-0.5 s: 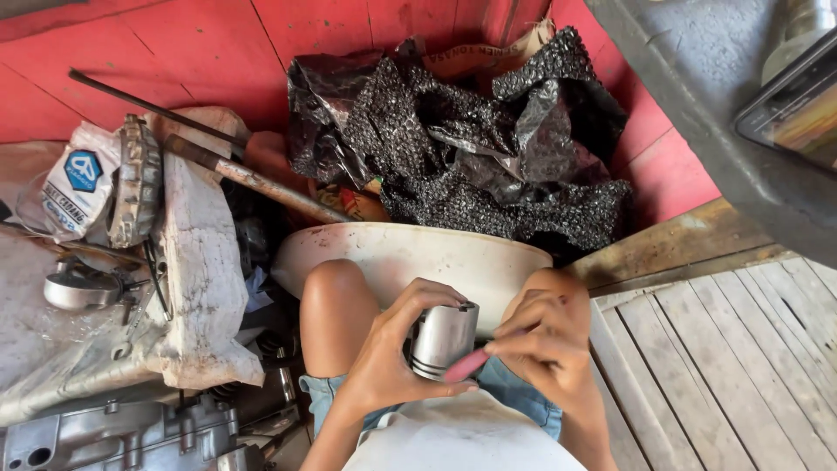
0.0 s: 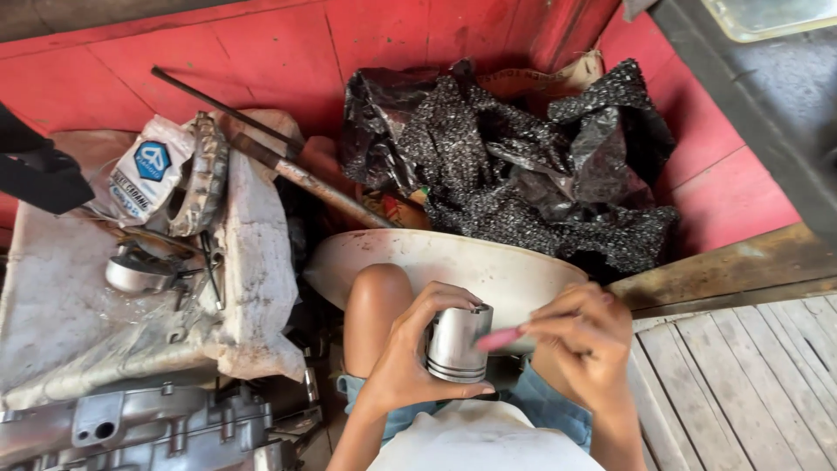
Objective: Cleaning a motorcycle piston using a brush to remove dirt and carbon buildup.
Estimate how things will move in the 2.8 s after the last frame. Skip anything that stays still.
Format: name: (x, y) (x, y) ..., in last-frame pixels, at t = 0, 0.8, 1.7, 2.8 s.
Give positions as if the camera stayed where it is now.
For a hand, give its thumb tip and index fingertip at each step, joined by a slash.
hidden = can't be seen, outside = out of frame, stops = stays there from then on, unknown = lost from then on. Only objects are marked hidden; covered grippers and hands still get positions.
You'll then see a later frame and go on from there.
silver motorcycle piston: (458, 343) (466, 340) (466, 336) (424, 322)
pink-handled brush: (501, 338) (494, 362) (487, 355) (472, 352)
left hand: (491, 388)/(475, 313) (498, 384)/(483, 311) (495, 385)/(484, 313) (458, 362)/(430, 299)
right hand: (526, 336)/(524, 330) (521, 348)/(520, 348) (530, 347)/(513, 344) (493, 312)/(496, 322)

